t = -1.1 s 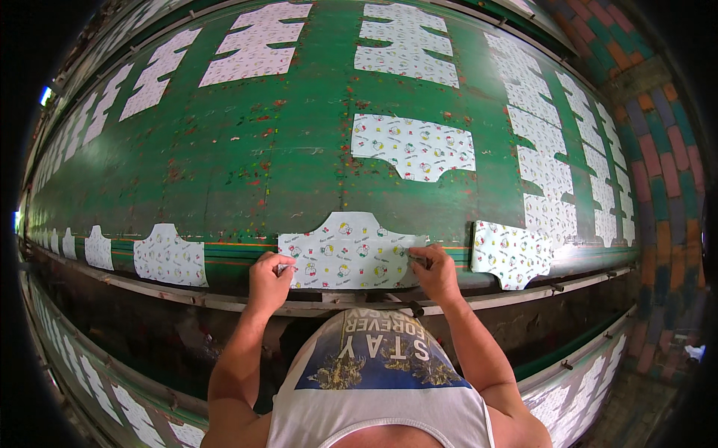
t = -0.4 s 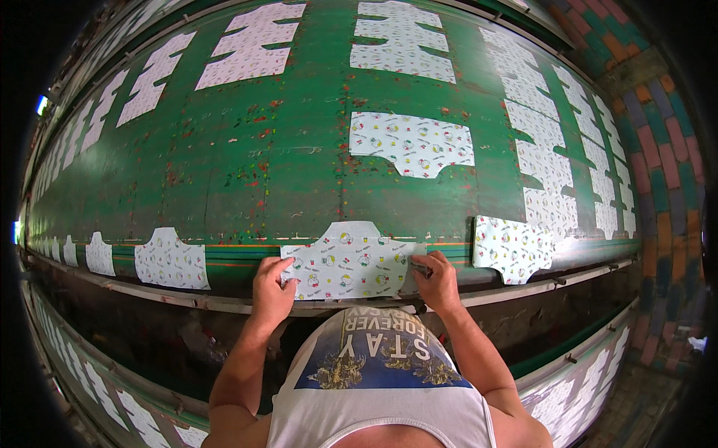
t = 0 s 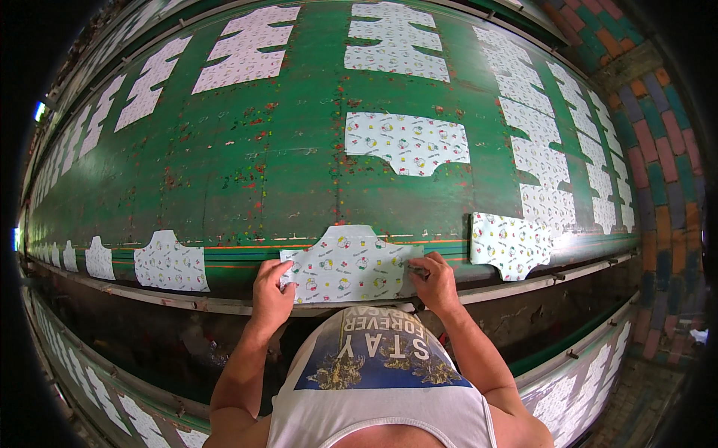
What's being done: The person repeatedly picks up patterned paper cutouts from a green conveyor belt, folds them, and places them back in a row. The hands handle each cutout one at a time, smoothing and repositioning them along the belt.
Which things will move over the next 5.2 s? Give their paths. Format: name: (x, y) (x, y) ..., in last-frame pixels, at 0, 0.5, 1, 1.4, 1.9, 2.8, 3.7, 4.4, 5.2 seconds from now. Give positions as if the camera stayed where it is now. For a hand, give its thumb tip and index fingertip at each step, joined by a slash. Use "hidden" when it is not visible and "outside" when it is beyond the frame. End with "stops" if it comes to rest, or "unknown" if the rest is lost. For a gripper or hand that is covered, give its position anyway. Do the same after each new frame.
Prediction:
left hand: (291, 285)/(290, 263) (294, 285)/(291, 263) (328, 303)/(340, 301) (326, 305)/(336, 304) (294, 277)/(291, 262) (286, 278)/(285, 256) (371, 274)/(369, 228) (372, 244)/(365, 203) (423, 198)/(411, 171)
right hand: (413, 275)/(411, 260) (414, 272)/(414, 257) (413, 271)/(414, 257) (413, 271)/(414, 257) (418, 269)/(414, 256) (417, 272)/(413, 257) (415, 260)/(415, 253) (447, 251)/(446, 242) (455, 129)/(456, 122)

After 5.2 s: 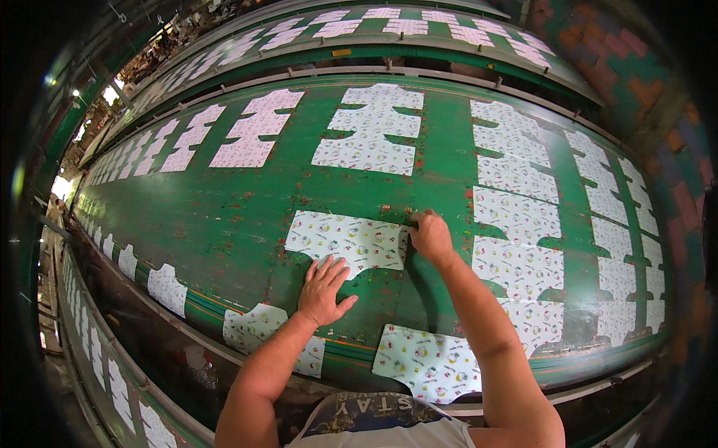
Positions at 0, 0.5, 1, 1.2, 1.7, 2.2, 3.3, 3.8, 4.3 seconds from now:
patterned pale blue cutout: (347, 242) (346, 242) (328, 309) (361, 363) (436, 384) (437, 362) hidden hidden hidden
stack of patterned cutouts: (429, 363) (429, 363) (429, 363) (429, 363) (429, 363) (429, 363) (445, 370) (489, 371) (586, 371)
left hand: (354, 298)/(347, 270) (355, 295)/(348, 270) (302, 285)/(305, 279) (323, 339)/(324, 337) (387, 360)/(390, 349) (380, 337)/(373, 315) (403, 338)/(418, 321) (429, 347)/(429, 335) (560, 353)/(564, 335)
right hand: (409, 229)/(413, 220) (408, 232)/(411, 228) (390, 345)/(375, 328) (448, 385)/(442, 378) (511, 373)/(517, 364) (491, 370)/(494, 353) (483, 370)/(488, 358) (535, 377)/(538, 367) (619, 360)/(622, 349)

